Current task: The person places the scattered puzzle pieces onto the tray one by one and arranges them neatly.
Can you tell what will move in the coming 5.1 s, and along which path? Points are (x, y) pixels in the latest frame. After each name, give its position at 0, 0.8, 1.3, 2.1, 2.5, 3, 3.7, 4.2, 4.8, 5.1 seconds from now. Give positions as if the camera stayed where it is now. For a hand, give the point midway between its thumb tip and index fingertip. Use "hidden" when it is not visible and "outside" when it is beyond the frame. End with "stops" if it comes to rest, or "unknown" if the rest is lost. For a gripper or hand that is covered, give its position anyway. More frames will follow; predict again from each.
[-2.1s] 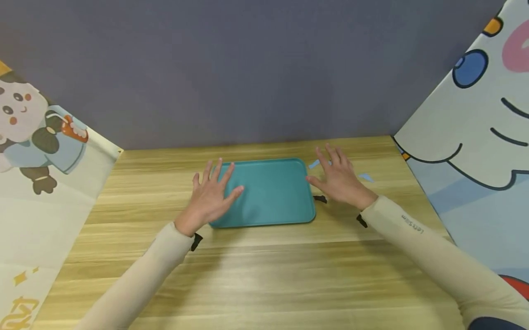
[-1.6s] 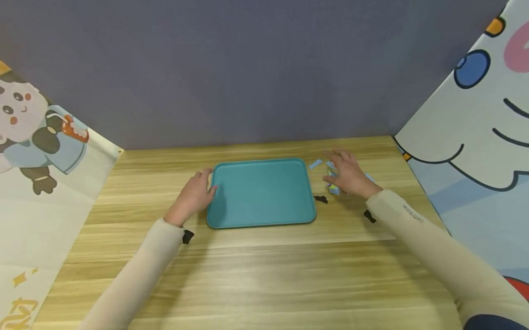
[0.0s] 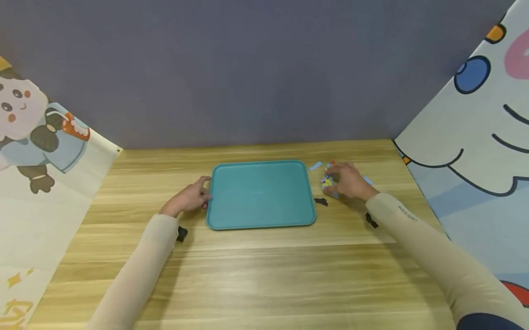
blue and yellow patterned puzzle piece: (327, 182) (286, 178) (267, 177) (241, 185) (234, 186) (229, 183) stops
right hand: (328, 182) (287, 180) (268, 178) (240, 188) (232, 188) (227, 184) (236, 177) (260, 165) (296, 161) (311, 161)

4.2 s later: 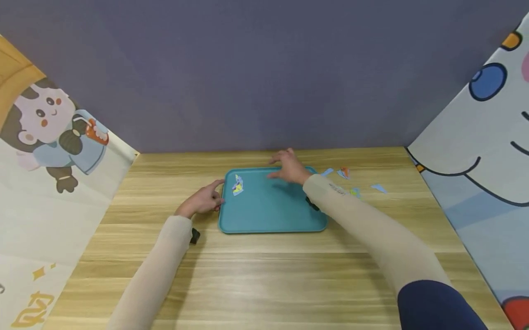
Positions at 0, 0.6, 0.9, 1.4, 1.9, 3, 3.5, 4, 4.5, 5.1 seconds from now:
curved light blue puzzle piece: (345, 197) (345, 197) (345, 197) (345, 197) (345, 197) (340, 188) (318, 178) (294, 176) (273, 179) (256, 181)
right hand: (271, 170) (306, 167) (321, 166) (338, 186) (346, 199) (338, 190) (317, 181) (293, 178) (272, 181) (255, 184)

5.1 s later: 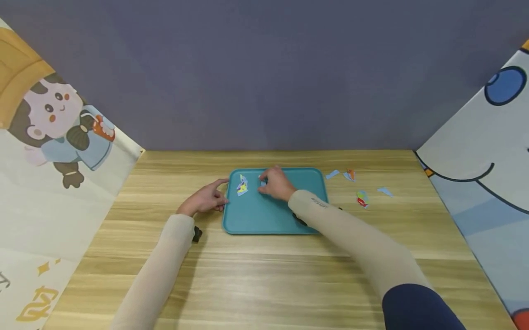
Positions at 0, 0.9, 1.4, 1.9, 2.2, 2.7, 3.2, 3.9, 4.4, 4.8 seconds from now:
right hand: (260, 185) (254, 182) (272, 172) (303, 165) (329, 170) (354, 185) (364, 202) (366, 203) (368, 201) (363, 199)

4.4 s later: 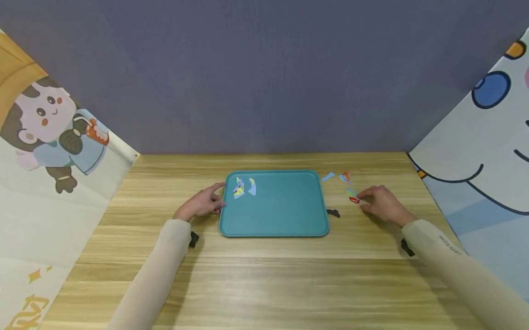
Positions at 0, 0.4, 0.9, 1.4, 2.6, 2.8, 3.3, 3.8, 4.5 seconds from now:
red and green puzzle piece: (353, 196) (353, 196) (352, 196) (354, 196) (306, 182) (295, 184) (270, 184) (263, 185) (265, 187)
right hand: (363, 203) (359, 200) (353, 197) (354, 199) (307, 186) (297, 187) (271, 188) (263, 188) (279, 178)

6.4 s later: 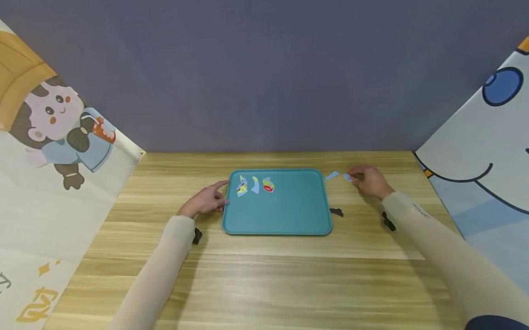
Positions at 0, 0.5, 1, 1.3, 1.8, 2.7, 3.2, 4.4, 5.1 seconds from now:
orange puzzle piece: (352, 176) (351, 176) (336, 170) (322, 171) (301, 177) (285, 185) stops
right hand: (355, 178) (353, 178) (340, 173) (326, 173) (305, 180) (287, 189) (285, 189) (299, 176) (326, 169)

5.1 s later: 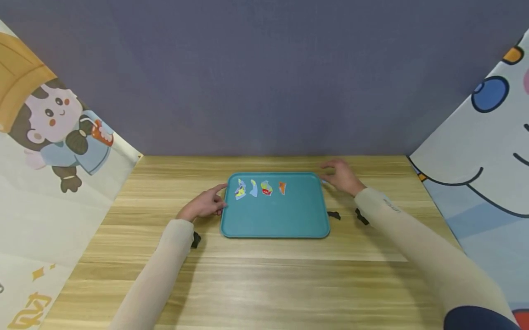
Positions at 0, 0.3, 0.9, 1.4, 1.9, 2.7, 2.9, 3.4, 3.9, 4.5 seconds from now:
light blue strip puzzle piece: (330, 178) (330, 178) (329, 180) (329, 179) (326, 177) (308, 185) (305, 187) (300, 188) stops
right hand: (324, 172) (331, 176) (329, 180) (330, 179) (329, 177) (310, 187) (307, 189) (301, 191) (303, 188) (317, 183)

